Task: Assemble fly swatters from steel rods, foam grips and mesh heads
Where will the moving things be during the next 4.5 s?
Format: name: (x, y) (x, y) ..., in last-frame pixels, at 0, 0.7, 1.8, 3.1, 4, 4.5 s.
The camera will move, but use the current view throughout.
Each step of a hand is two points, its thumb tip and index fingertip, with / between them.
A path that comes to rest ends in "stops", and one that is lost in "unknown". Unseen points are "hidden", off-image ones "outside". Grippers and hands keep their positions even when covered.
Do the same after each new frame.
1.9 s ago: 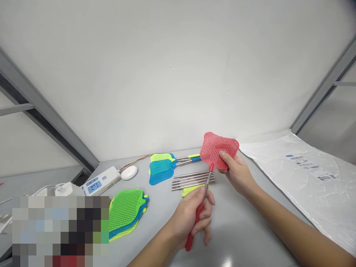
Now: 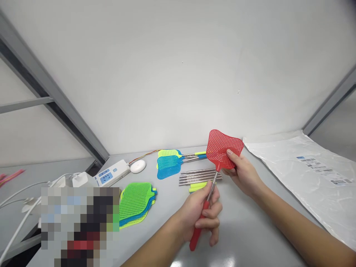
red fly swatter: (215, 177) (215, 177) (215, 178) (212, 179) (205, 173) (184, 164)
left hand: (209, 181)/(216, 201) (209, 180)/(216, 201) (211, 180)/(221, 195) (208, 178)/(217, 194) (202, 172)/(211, 188) (180, 167)/(194, 166)
right hand: (229, 150)/(232, 162) (230, 150)/(231, 160) (227, 150)/(232, 162) (223, 154)/(228, 164) (224, 157)/(223, 170) (198, 190)/(194, 186)

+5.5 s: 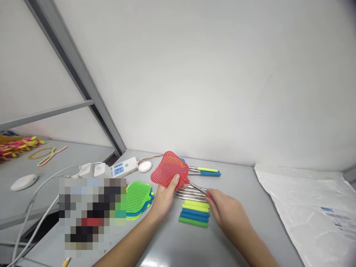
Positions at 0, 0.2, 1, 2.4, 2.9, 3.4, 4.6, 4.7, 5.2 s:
red fly swatter: (189, 183) (191, 186) (183, 218) (158, 194) (154, 193) (169, 186) (147, 166) (147, 167) (161, 178)
left hand: (179, 177)/(184, 180) (186, 185)/(192, 191) (166, 211)/(168, 226) (152, 190)/(165, 199) (163, 197)/(175, 205) (181, 191)/(191, 199) (162, 164)/(169, 176) (160, 164)/(167, 177) (186, 185)/(198, 195)
right hand: (209, 197)/(207, 199) (207, 196)/(206, 196) (220, 243)/(222, 244) (234, 244)/(236, 250) (227, 240)/(231, 248) (220, 223)/(223, 220) (252, 229)/(255, 233) (254, 228)/(257, 234) (245, 226)/(244, 226)

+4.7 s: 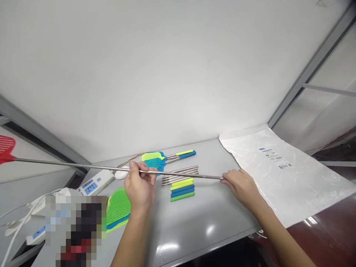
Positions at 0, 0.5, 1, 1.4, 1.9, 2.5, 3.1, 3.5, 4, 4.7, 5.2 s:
red fly swatter: (122, 169) (142, 175) (164, 177) (205, 180) (211, 181) (230, 193) (184, 182) (192, 181) (191, 183) (168, 182) (171, 181)
left hand: (135, 162)/(146, 171) (167, 171)/(179, 175) (124, 173)/(137, 174) (163, 174)/(174, 176) (126, 171)/(135, 170) (160, 174)/(171, 173) (127, 175)/(140, 174) (131, 175)/(143, 175) (149, 175)/(160, 176) (132, 175)/(146, 176) (153, 175)/(166, 175)
right hand: (223, 179)/(226, 182) (218, 181)/(218, 181) (222, 180)/(221, 179) (221, 182)/(220, 180) (221, 182)/(221, 181) (199, 185)/(199, 186) (205, 186)/(208, 185) (212, 184)/(216, 186) (200, 186)/(207, 191) (199, 188)/(204, 193) (184, 186)/(187, 189)

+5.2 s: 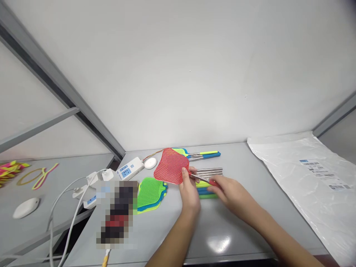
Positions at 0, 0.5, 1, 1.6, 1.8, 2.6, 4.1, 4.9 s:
red fly swatter: (197, 177) (188, 158) (189, 157) (190, 162) stops
green mesh swatter head: (150, 191) (150, 191) (150, 191) (152, 191) (151, 193) (176, 190) (175, 204) (175, 204)
steel rod: hidden hidden hidden hidden hidden hidden (250, 166) (250, 173)
green foam grip: (207, 197) (207, 197) (207, 197) (207, 197) (207, 197) (207, 197) (205, 198) (226, 201)
left hand: (183, 169)/(194, 171) (189, 167)/(193, 164) (198, 170)/(205, 170) (161, 194)/(164, 188) (164, 194)/(167, 189) (197, 205)/(197, 204) (202, 199)/(202, 199) (231, 202)/(236, 199)
right hand: (212, 185)/(213, 189) (210, 157)/(209, 161) (207, 153)/(206, 153) (210, 177)/(208, 177) (217, 179)/(215, 178) (217, 167)/(215, 168) (244, 175)/(238, 183) (233, 187)/(231, 193)

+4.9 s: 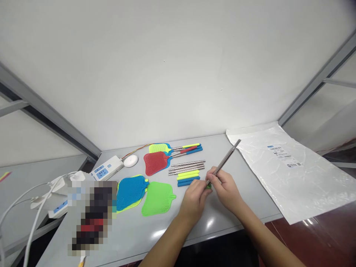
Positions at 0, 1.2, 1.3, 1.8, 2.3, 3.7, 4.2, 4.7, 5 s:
steel rod: (224, 161) (207, 177) (207, 178) (205, 179) (184, 187) (182, 196) (184, 201) (189, 205) (195, 193)
green foam grip: (205, 189) (201, 189) (201, 188) (203, 191) (206, 195) (198, 201) (204, 198) (208, 200) (218, 191)
left hand: (209, 189)/(213, 186) (206, 187)/(211, 184) (205, 187)/(210, 184) (205, 191)/(209, 191) (173, 182)/(185, 180) (171, 184)/(178, 199) (172, 201)/(168, 214) (184, 210)/(183, 212) (178, 206)/(173, 191)
right hand: (209, 175)/(208, 181) (205, 179)/(202, 179) (206, 177)/(203, 181) (205, 181)/(199, 182) (202, 197)/(205, 206) (190, 202)/(192, 207) (195, 203)/(199, 206) (197, 205)/(198, 206) (201, 195)/(195, 191)

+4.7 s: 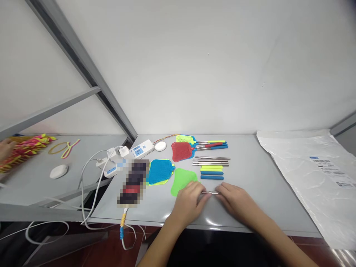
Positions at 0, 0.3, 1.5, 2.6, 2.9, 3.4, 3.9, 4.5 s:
green mesh swatter head: (184, 182) (187, 182) (185, 183) (184, 188) (184, 189) (184, 190) (184, 190) (197, 166)
steel rod: (212, 193) (218, 184) (214, 185) (219, 191) (219, 191) (220, 195) (212, 189) (223, 168)
green foam grip: (229, 194) (241, 188) (236, 189) (236, 193) (240, 194) (240, 199) (229, 189) hidden
left hand: (208, 195)/(206, 197) (201, 191)/(197, 176) (197, 189)/(198, 181) (199, 197)/(200, 189) (201, 196)/(202, 193) (200, 200)/(202, 195) (194, 199)/(198, 188) (200, 169)/(205, 162)
right hand: (219, 195)/(219, 196) (224, 187)/(217, 183) (222, 188)/(213, 183) (227, 196)/(227, 181) (209, 193)/(207, 187) (209, 194)/(209, 194) (201, 191)/(200, 188) (216, 166)/(220, 173)

